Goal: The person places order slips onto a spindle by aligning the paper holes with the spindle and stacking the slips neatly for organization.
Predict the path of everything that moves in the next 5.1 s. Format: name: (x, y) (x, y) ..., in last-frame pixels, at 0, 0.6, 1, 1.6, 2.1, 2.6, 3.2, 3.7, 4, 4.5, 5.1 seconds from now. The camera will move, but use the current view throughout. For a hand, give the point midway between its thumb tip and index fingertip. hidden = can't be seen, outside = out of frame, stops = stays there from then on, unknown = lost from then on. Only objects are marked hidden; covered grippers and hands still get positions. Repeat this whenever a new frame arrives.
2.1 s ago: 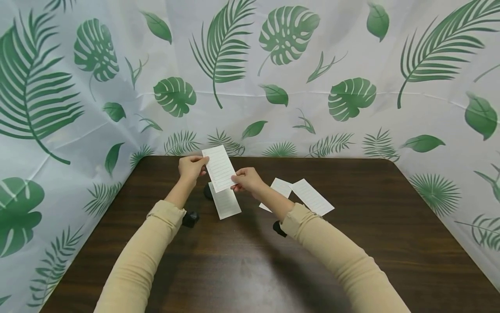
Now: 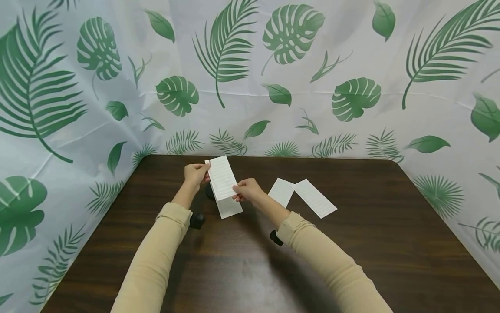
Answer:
white lined order slip: (222, 177) (224, 187) (225, 192) (226, 196) stops
left hand: (218, 166) (220, 176) (221, 180) (221, 185) stops
right hand: (241, 189) (243, 197) (243, 202) (246, 207) (248, 209) (249, 208) (249, 208) (249, 207) (248, 208) (255, 209) (268, 202)

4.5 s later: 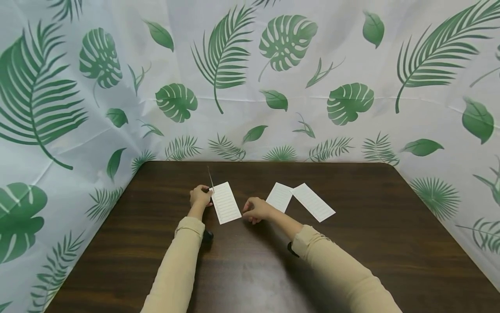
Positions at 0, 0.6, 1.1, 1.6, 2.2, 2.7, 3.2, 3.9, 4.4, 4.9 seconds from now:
white lined order slip: (314, 203) (314, 203) (314, 203) (314, 203) (310, 201) (310, 200) (309, 197) (311, 200) (312, 195) (313, 191)
right hand: (253, 213) (266, 206) (284, 196) (304, 194) (320, 202) (318, 204) (320, 199) (325, 190) (330, 194) (328, 190)

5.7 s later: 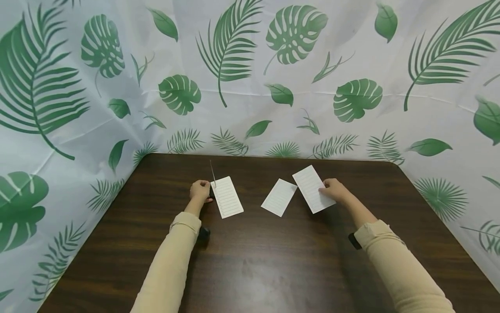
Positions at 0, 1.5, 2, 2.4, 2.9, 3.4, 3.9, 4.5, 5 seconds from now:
white lined order slip: (313, 189) (287, 191) (277, 193) (273, 196) (265, 192) (254, 187) (244, 177) (230, 167) (224, 163)
left hand: (218, 182) (255, 187) (270, 187) (271, 189) (263, 186) (253, 179) (240, 166) (227, 157) (222, 153)
right hand: (328, 189) (300, 192) (290, 194) (285, 196) (284, 203) (276, 201) (265, 190) (254, 180) (248, 177)

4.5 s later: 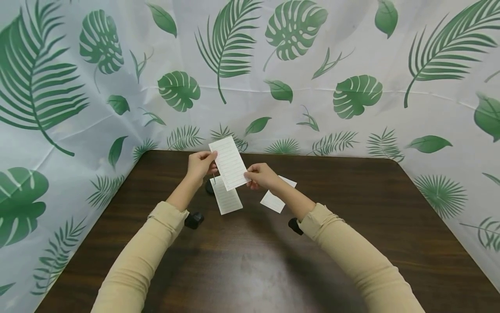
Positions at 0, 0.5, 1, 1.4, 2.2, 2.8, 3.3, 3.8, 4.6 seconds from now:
white lined order slip: (229, 163) (224, 160) (221, 165) (221, 167) (221, 167) (223, 174) (224, 181) (225, 190) (226, 192)
left hand: (226, 154) (222, 150) (215, 152) (218, 154) (219, 155) (219, 160) (221, 168) (221, 177) (221, 182)
right hand: (253, 177) (247, 174) (242, 177) (243, 179) (244, 180) (243, 187) (244, 194) (246, 201) (247, 205)

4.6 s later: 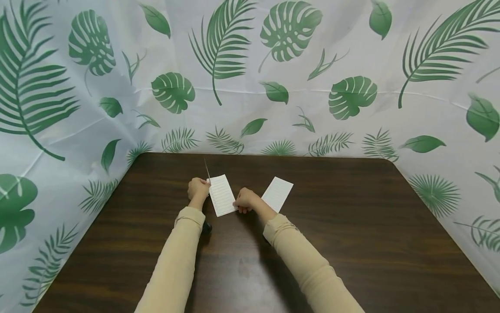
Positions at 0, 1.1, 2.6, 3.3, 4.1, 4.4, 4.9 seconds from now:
right hand: (244, 207) (247, 205) (263, 196) (289, 195) (291, 198) (292, 196) (294, 193)

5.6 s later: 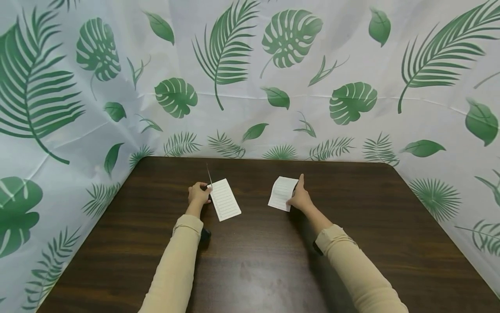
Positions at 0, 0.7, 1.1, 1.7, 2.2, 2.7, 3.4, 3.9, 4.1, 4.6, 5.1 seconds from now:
white lined order slip: (283, 194) (285, 193) (284, 192) (280, 196) (272, 198) (261, 201) (252, 198) (241, 186) (237, 179) (226, 170) (221, 170)
left hand: (218, 186) (218, 186) (215, 184) (214, 186) (230, 194) (252, 193) (249, 189) (235, 176) (231, 169) (221, 159) (216, 159)
right hand: (301, 189) (300, 203) (300, 203) (295, 202) (288, 206) (278, 210) (275, 216) (265, 202) (261, 196) (250, 184) (243, 184)

